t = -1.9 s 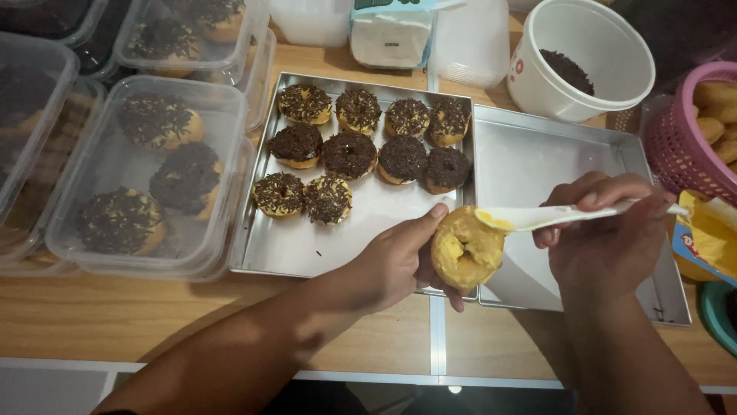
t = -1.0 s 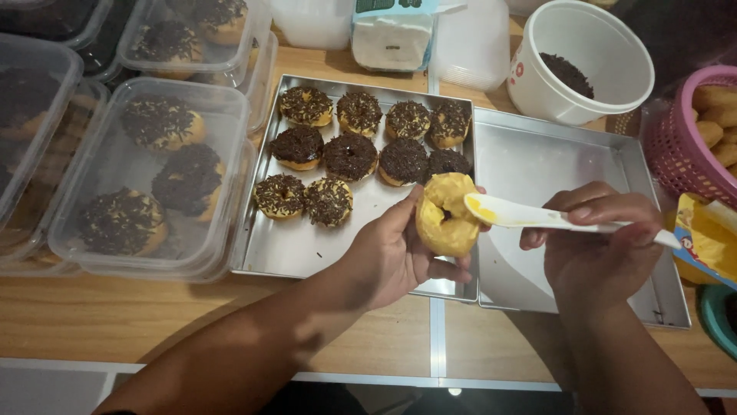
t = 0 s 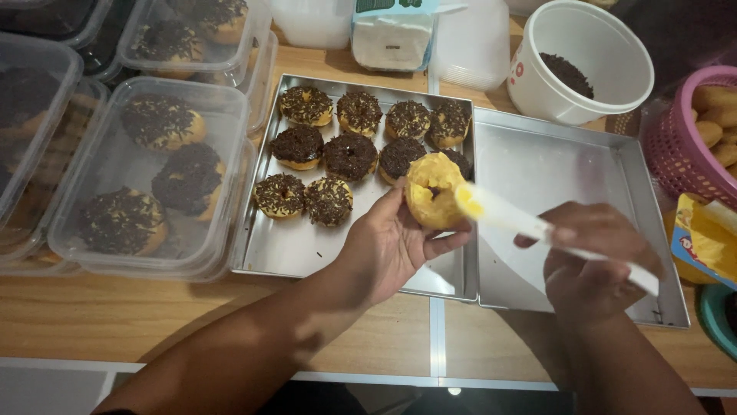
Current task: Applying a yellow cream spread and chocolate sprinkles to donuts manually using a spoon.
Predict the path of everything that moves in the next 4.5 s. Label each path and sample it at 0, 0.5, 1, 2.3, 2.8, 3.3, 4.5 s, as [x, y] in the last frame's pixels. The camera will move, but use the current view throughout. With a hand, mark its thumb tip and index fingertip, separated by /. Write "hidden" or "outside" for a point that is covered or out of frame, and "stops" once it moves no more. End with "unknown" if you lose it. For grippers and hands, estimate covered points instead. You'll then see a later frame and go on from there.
donut with yellow cream: [436, 191] [431, 182] [436, 180] [447, 194] [450, 197] [453, 200] [459, 210]
white plastic spoon: [555, 237] [549, 228] [557, 207] [572, 235] [566, 252] [585, 250] [561, 216]
left hand: [403, 180]/[451, 175] [398, 175]/[438, 165] [398, 173]/[432, 159] [411, 184]/[445, 168] [421, 194]/[445, 166] [424, 198]/[449, 171] [423, 192]/[467, 188]
right hand: [613, 266]/[556, 239] [598, 242]/[547, 222] [597, 220]/[566, 213] [595, 255]/[603, 233] [584, 271]/[557, 244] [615, 269]/[574, 237] [605, 205]/[580, 216]

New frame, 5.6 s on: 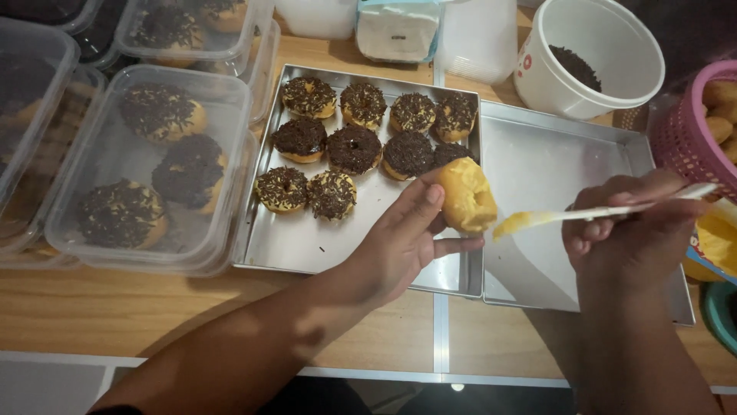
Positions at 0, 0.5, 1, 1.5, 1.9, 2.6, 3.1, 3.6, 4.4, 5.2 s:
donut with yellow cream: [465, 196] [479, 201] [485, 211] [474, 200] [475, 202] [484, 215] [488, 220] [486, 214] [484, 244] [497, 255]
white plastic spoon: [601, 212] [569, 210] [588, 200] [615, 198] [600, 215] [607, 221] [608, 210] [630, 186] [623, 209] [630, 243]
left hand: [436, 193]/[462, 174] [456, 209]/[465, 177] [461, 218]/[481, 178] [444, 198]/[464, 168] [450, 203]/[462, 176] [475, 228]/[476, 190] [482, 235]/[484, 192] [476, 226]/[479, 183] [455, 220]/[508, 209] [477, 237]/[514, 226]
right hand: [696, 201]/[619, 205] [626, 179]/[578, 202] [651, 159]/[599, 191] [728, 179]/[652, 193] [678, 190]/[620, 211] [694, 195]/[638, 210] [692, 189]/[635, 201] [729, 182]/[656, 180] [727, 190]/[650, 204] outside/[633, 224]

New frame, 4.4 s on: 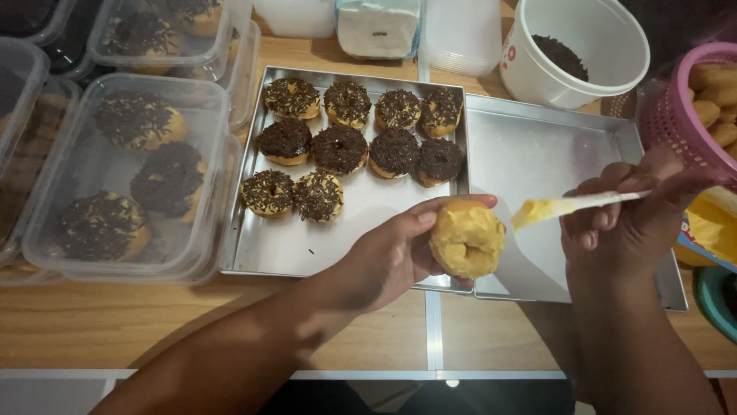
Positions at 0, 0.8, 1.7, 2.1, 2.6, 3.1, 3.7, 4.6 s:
donut with yellow cream: [468, 240] [481, 251] [500, 265] [495, 262] [490, 257] [484, 250] [469, 225] [451, 204]
white plastic spoon: [605, 198] [611, 233] [589, 234] [570, 224] [585, 213] [603, 194] [609, 206] [603, 194]
left hand: [437, 217]/[491, 204] [460, 233]/[498, 220] [476, 252]/[505, 234] [473, 251]/[500, 233] [469, 242]/[500, 227] [455, 231]/[497, 219] [439, 211]/[477, 193] [416, 185]/[458, 177]
right hand: [706, 176]/[631, 192] [721, 173]/[614, 214] [664, 155]/[597, 212] [642, 168]/[587, 205] [668, 163]/[611, 196] [697, 137]/[635, 191] [653, 151]/[629, 177] [693, 163]/[631, 185]

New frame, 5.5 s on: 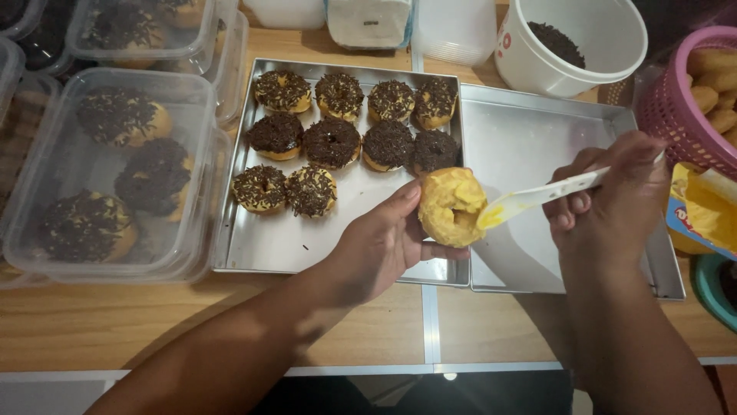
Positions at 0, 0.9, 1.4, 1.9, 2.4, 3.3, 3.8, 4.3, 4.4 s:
donut with yellow cream: [451, 207] [449, 196] [451, 197] [447, 192] [454, 191] [454, 193] [445, 182] stops
white plastic spoon: [572, 184] [589, 170] [587, 168] [583, 175] [585, 148] [561, 176] [568, 195] [569, 189] [569, 183]
left hand: [418, 188]/[462, 177] [414, 188]/[446, 169] [418, 190]/[442, 171] [416, 188]/[436, 168] [436, 201]/[439, 166] [441, 216]/[437, 167] [430, 198]/[427, 162] [432, 199]/[428, 163] [435, 202]/[429, 164]
right hand: [660, 137]/[614, 171] [710, 147]/[628, 161] [711, 158]/[629, 161] [699, 171]/[622, 172] [658, 135]/[618, 141] [620, 149]/[595, 171] [609, 163]/[604, 190] [642, 164]/[612, 188] [641, 162]/[615, 184]

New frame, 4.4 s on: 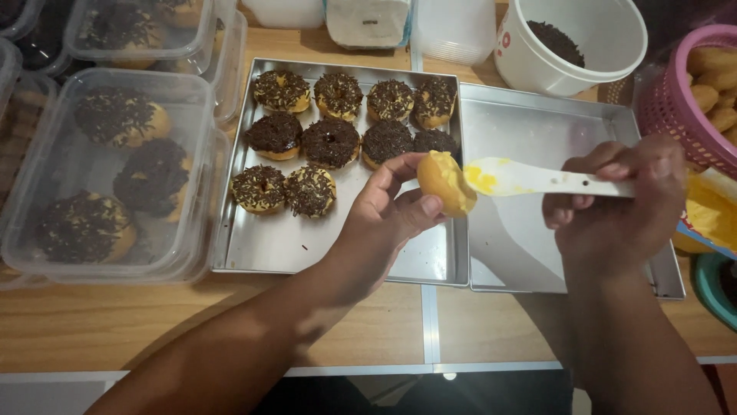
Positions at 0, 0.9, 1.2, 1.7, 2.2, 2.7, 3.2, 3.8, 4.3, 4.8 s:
donut with yellow cream: [446, 183] [444, 184] [448, 195] [453, 207] [451, 198] [453, 196] [449, 194] [442, 201] [450, 229] [417, 180]
white plastic spoon: [569, 182] [557, 205] [565, 170] [553, 190] [552, 180] [555, 180] [559, 192] [579, 180] [554, 185] [567, 145]
left hand: [433, 202]/[428, 163] [434, 207]/[429, 161] [440, 220]/[435, 168] [449, 233]/[444, 179] [445, 219]/[440, 171] [442, 213]/[439, 170] [438, 209]/[439, 165] [404, 191]/[452, 165] [410, 208]/[475, 191] [381, 174]/[425, 144]
right hand: [641, 161]/[615, 184] [649, 161]/[597, 190] [679, 145]/[614, 164] [627, 151]/[591, 187] [627, 149]/[590, 182] [634, 161]/[599, 185] [633, 161]/[605, 192] [680, 123]/[614, 152] [626, 121]/[580, 157] [633, 128]/[595, 137]

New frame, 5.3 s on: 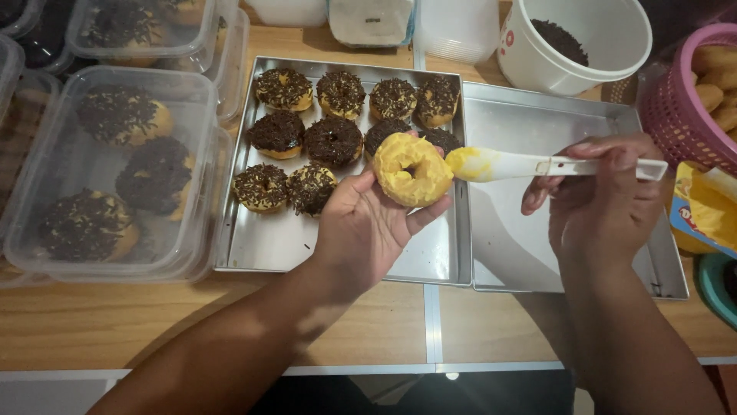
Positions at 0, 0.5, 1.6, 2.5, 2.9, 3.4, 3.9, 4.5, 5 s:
donut with yellow cream: [412, 171] [411, 168] [409, 167] [426, 178] [425, 177] [423, 175] [425, 176] [438, 181] [427, 172]
white plastic spoon: [556, 166] [557, 172] [551, 190] [542, 180] [543, 190] [560, 148] [571, 151] [559, 178] [565, 184]
left hand: [375, 168]/[414, 140] [372, 169]/[408, 139] [371, 168]/[405, 138] [389, 178]/[421, 144] [389, 179]/[419, 144] [384, 173]/[418, 145] [388, 174]/[415, 146] [410, 176]/[429, 155] [397, 171]/[418, 152]
right hand: [619, 148]/[579, 157] [626, 166]/[583, 163] [614, 209]/[573, 191] [610, 195]/[561, 180] [609, 205]/[562, 187] [601, 172]/[589, 163] [619, 167]/[603, 152] [611, 172]/[578, 173] [615, 168]/[582, 176]

